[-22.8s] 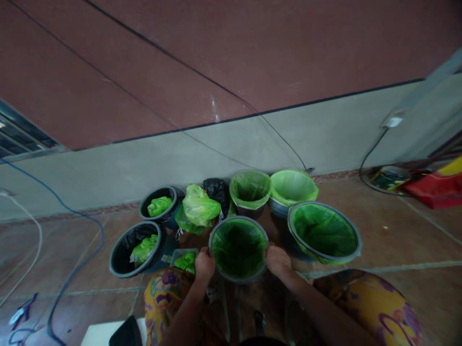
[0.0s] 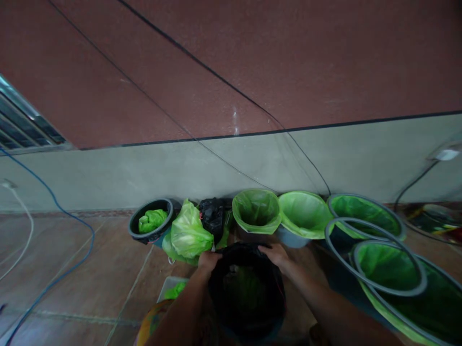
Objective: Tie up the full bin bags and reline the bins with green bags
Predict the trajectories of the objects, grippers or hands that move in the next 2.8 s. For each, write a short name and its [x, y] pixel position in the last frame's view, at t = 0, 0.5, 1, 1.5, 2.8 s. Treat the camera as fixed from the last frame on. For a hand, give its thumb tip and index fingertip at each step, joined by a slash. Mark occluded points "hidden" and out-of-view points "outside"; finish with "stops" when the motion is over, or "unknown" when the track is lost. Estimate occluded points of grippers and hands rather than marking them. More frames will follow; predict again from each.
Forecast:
black drawstring bin bag with green waste: [246, 288] [247, 287] [248, 283] [251, 284] [257, 298]
left hand: [220, 256]/[220, 260] [210, 253]/[213, 250] [219, 269]/[219, 266] [218, 262]/[215, 256] [239, 249]/[238, 238]

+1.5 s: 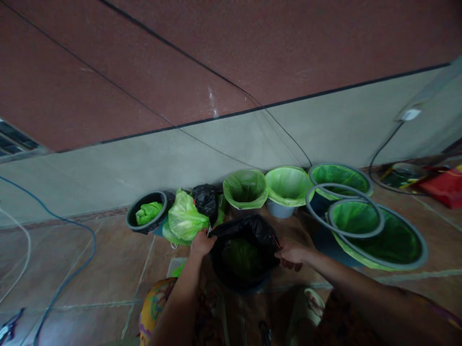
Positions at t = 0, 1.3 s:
left hand: [214, 237]/[211, 233] [223, 218]/[222, 210]
right hand: [276, 258]/[280, 263] [241, 231]/[241, 225]

